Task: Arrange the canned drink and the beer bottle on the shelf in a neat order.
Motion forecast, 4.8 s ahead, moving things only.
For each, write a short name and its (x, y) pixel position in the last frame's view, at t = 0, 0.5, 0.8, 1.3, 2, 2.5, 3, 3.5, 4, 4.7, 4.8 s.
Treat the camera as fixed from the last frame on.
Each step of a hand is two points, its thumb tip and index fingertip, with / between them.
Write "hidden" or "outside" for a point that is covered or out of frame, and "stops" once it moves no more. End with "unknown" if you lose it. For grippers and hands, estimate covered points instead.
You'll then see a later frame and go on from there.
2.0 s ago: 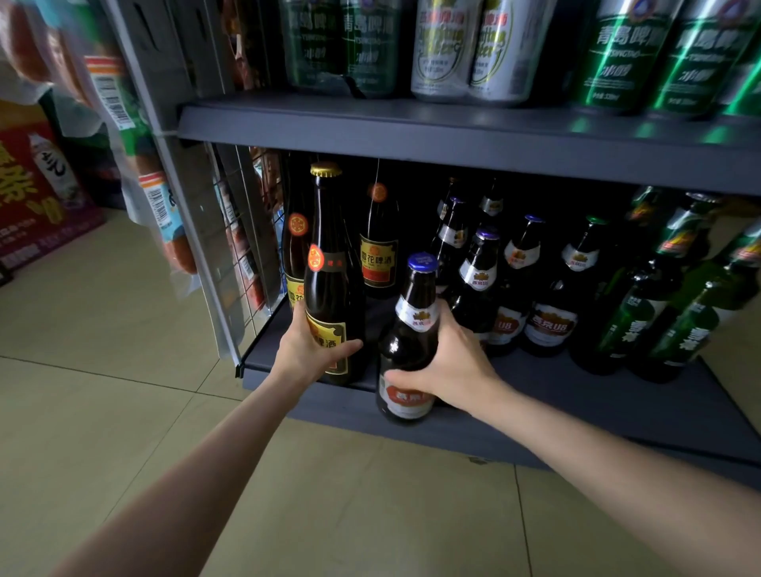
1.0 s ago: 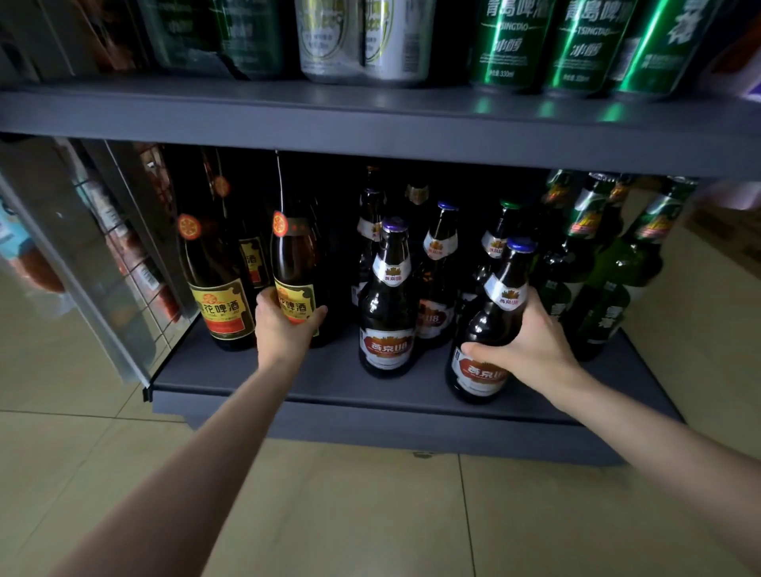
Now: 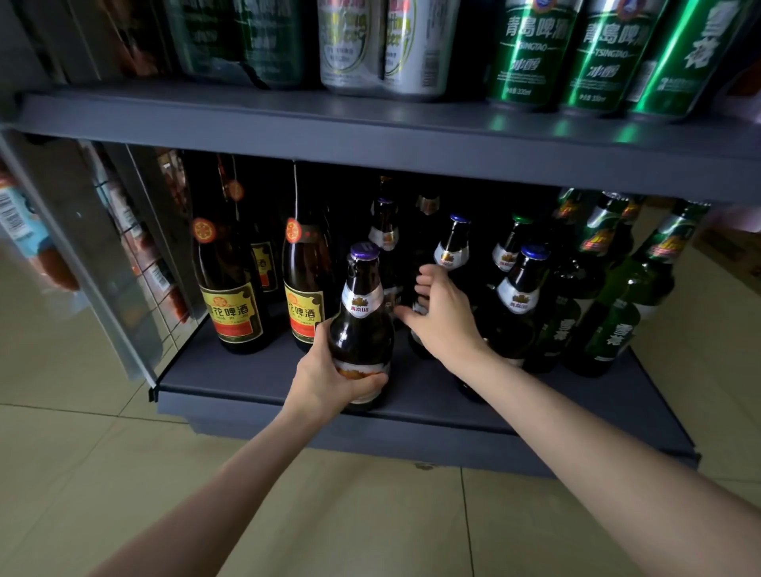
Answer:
short Yanjing beer bottle with bright blue cap: (509, 324) (509, 324) (509, 324) (509, 324) (509, 324) (509, 324) (509, 324) (509, 324) (493, 325) (445, 315) (446, 314)
short Yanjing beer bottle with purple cap: (360, 333) (317, 330) (317, 329) (347, 316) (347, 315) (348, 313) (366, 308) (371, 304) stops
short Yanjing beer bottle with blue cap: (451, 274) (451, 274) (451, 274) (442, 287) (434, 261) (431, 254) (440, 248) stops
short Yanjing beer bottle with green cap: (498, 271) (498, 271) (498, 271) (498, 271) (498, 271) (498, 271) (498, 271) (498, 271) (498, 271) (505, 288) (504, 285)
left hand: (386, 376)/(350, 319) (347, 380)/(315, 323) (346, 376)/(313, 319) (375, 361)/(340, 307) (373, 360)/(338, 305) (373, 359)/(337, 305) (391, 351)/(353, 302) (385, 347)/(352, 324) (428, 379)/(415, 333) (460, 349)/(414, 290) (461, 349)/(415, 289)
right hand: (392, 306)/(417, 265) (362, 282)/(403, 242) (356, 283)/(394, 252) (393, 339)/(447, 331) (417, 295)/(449, 294) (414, 295)/(446, 293) (425, 360)/(434, 351) (476, 386)/(487, 393) (472, 380)/(499, 342) (467, 337)/(513, 314) (466, 326)/(515, 308)

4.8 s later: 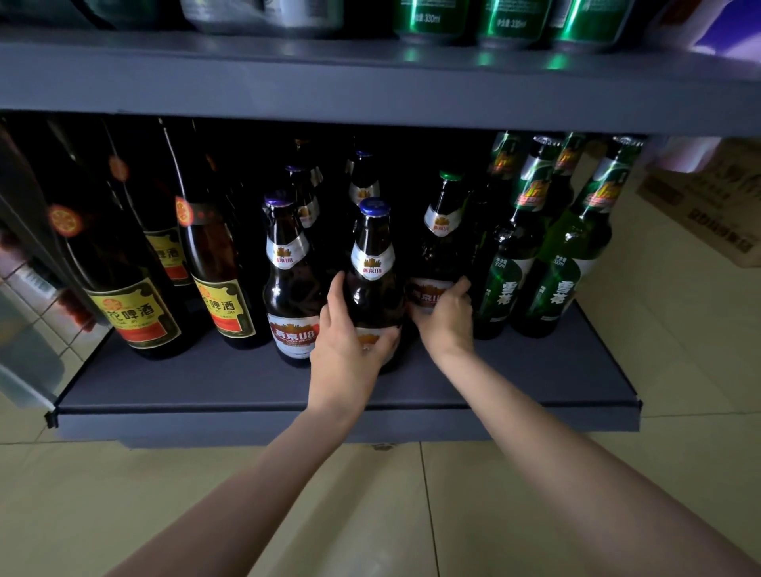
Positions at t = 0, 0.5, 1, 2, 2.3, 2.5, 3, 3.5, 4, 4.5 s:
short Yanjing beer bottle with bright blue cap: (373, 292) (374, 290) (374, 290) (420, 259) (424, 258) stops
short Yanjing beer bottle with blue cap: (363, 196) (363, 196) (363, 196) (363, 196) (363, 196) (363, 196) (363, 196) (357, 223) stops
short Yanjing beer bottle with green cap: (436, 252) (420, 224) (415, 205) stops
left hand: (397, 327)/(342, 266) (389, 338)/(343, 264) (390, 338)/(344, 267) (431, 328)/(387, 279) (434, 325)/(390, 280) (437, 323)/(392, 279) (348, 332)/(342, 314) (325, 339)/(268, 294) (328, 342)/(277, 303) (328, 341)/(275, 305)
right hand: (408, 299)/(459, 275) (408, 270)/(439, 250) (414, 304)/(438, 279) (479, 335)/(514, 313) (466, 321)/(507, 304) (465, 321)/(505, 306) (453, 342)/(483, 327) (343, 264)/(386, 219) (358, 264)/(395, 213) (354, 264)/(395, 220)

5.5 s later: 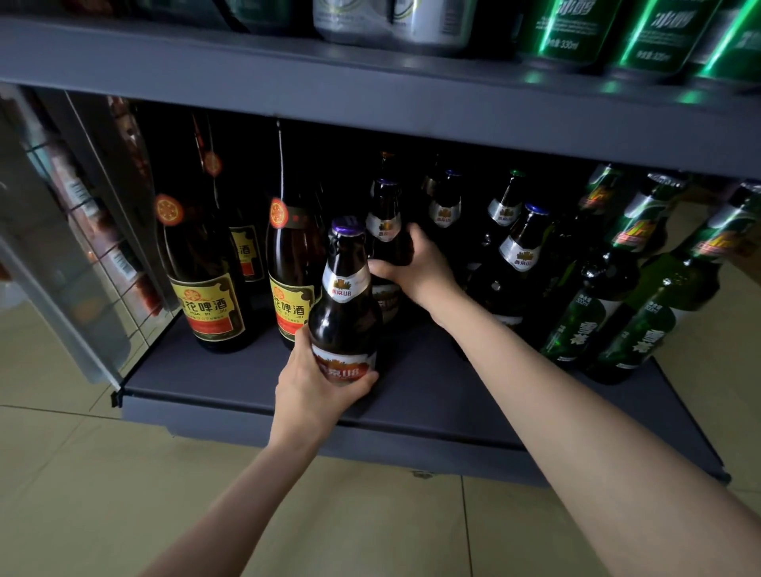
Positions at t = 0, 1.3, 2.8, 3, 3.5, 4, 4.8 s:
short Yanjing beer bottle with purple cap: (345, 315) (249, 320) (230, 300) (231, 304) (313, 325) (359, 303) (375, 283)
short Yanjing beer bottle with dark blue cap: (383, 256) (425, 283) (425, 283) (425, 283) (425, 283) (437, 292) (446, 303)
short dark beer bottle with brown cap: (384, 189) (371, 225) (361, 214) (372, 203) stops
left hand: (377, 374)/(333, 329) (300, 383)/(257, 332) (294, 376)/(246, 319) (293, 374)/(248, 321) (354, 383)/(314, 334) (389, 359)/(343, 314) (384, 350)/(353, 322)
right hand: (363, 261)/(394, 225) (342, 289)/(375, 256) (361, 261)/(389, 247) (349, 288)/(387, 269) (400, 355)/(449, 318) (393, 336)/(447, 309) (406, 349)/(458, 318)

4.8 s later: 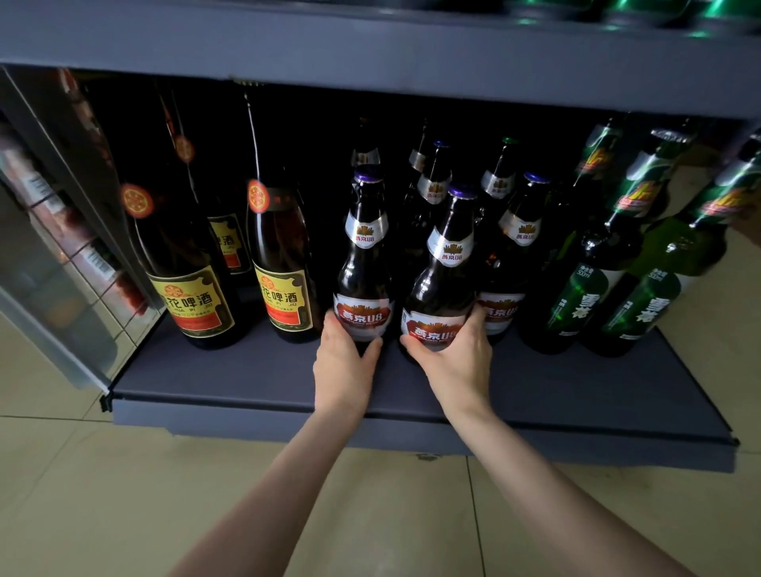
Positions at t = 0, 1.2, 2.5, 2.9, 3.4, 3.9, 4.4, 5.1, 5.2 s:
short Yanjing beer bottle with purple cap: (364, 267) (364, 225) (372, 188) stops
short Yanjing beer bottle with dark blue cap: (441, 283) (439, 278) (430, 276) (377, 265) (364, 261) (360, 261) stops
left hand: (380, 336)/(347, 310) (369, 290)/(341, 276) (306, 342)/(275, 336) (322, 327)/(270, 285) (317, 317)/(255, 295) (300, 333)/(250, 293) (310, 356)/(288, 339) (359, 329)/(317, 299) (358, 328)/(318, 298)
right hand: (402, 334)/(456, 298) (400, 331)/(451, 301) (393, 330)/(442, 296) (355, 326)/(393, 282) (338, 319)/(388, 277) (344, 329)/(379, 286) (425, 342)/(447, 331) (452, 310)/(512, 296) (446, 315)/(505, 300)

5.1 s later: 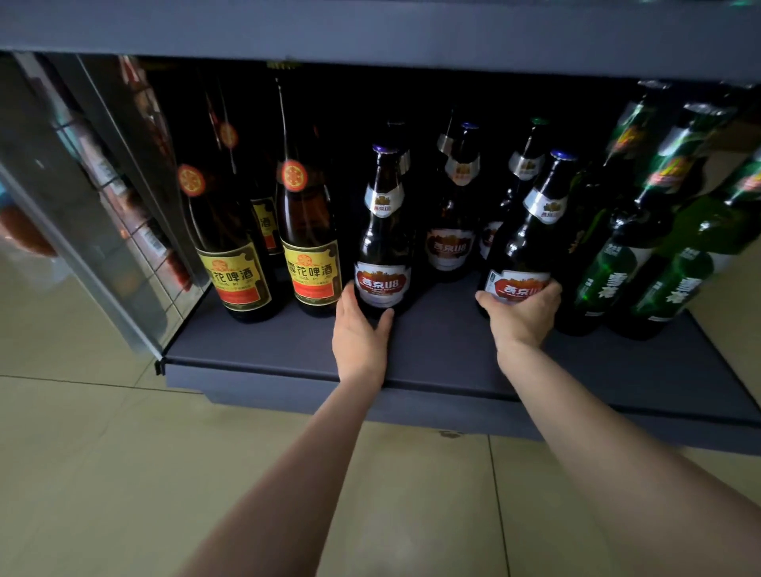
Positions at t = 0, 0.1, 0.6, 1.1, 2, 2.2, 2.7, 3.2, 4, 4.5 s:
short Yanjing beer bottle with bright blue cap: (530, 242) (523, 244) (460, 243) (452, 241) stops
short Yanjing beer bottle with green cap: (510, 200) (510, 200) (510, 200) (510, 200) (514, 199) (517, 208) (529, 243) (527, 246) stops
left hand: (386, 306)/(347, 277) (386, 305)/(348, 277) (387, 305)/(350, 276) (387, 306)/(351, 278) (386, 305)/(350, 276) (388, 305)/(350, 277) (381, 310)/(354, 281) (399, 310)/(348, 282) (372, 313)/(341, 294) (259, 301)/(195, 272)
right hand: (476, 290)/(537, 278) (471, 294)/(530, 281) (419, 299)/(474, 276) (436, 301)/(478, 273) (492, 235)/(530, 229) (487, 250)/(532, 239) (487, 285)/(537, 273) (481, 310)/(538, 289) (484, 326)/(522, 308) (295, 316)/(344, 271)

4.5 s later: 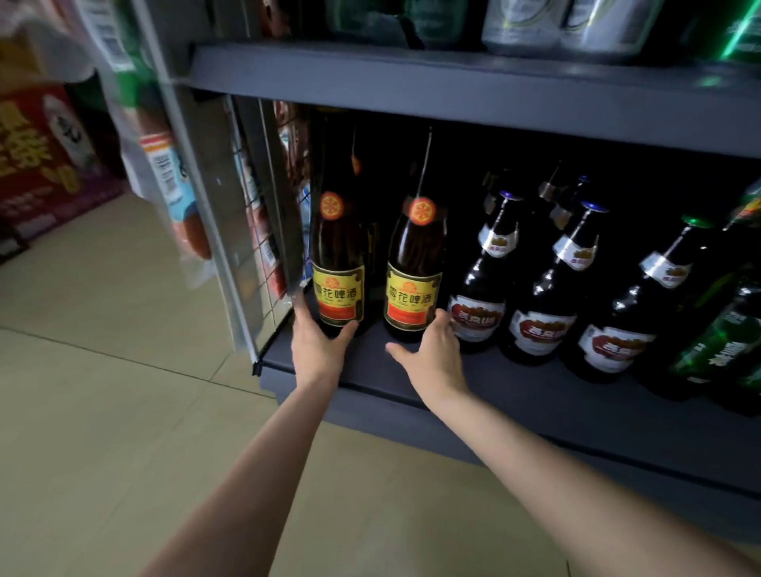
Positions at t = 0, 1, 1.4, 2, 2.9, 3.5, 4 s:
left hand: (354, 320)/(300, 285) (353, 307)/(309, 270) (351, 308)/(310, 267) (354, 306)/(311, 267) (417, 341)/(387, 316) (482, 336)/(435, 301) (481, 335)/(436, 302)
right hand: (389, 339)/(436, 301) (384, 316)/(429, 298) (384, 313)/(430, 296) (461, 342)/(482, 349) (486, 344)/(508, 351) (511, 336)/(566, 321) (509, 336)/(562, 328)

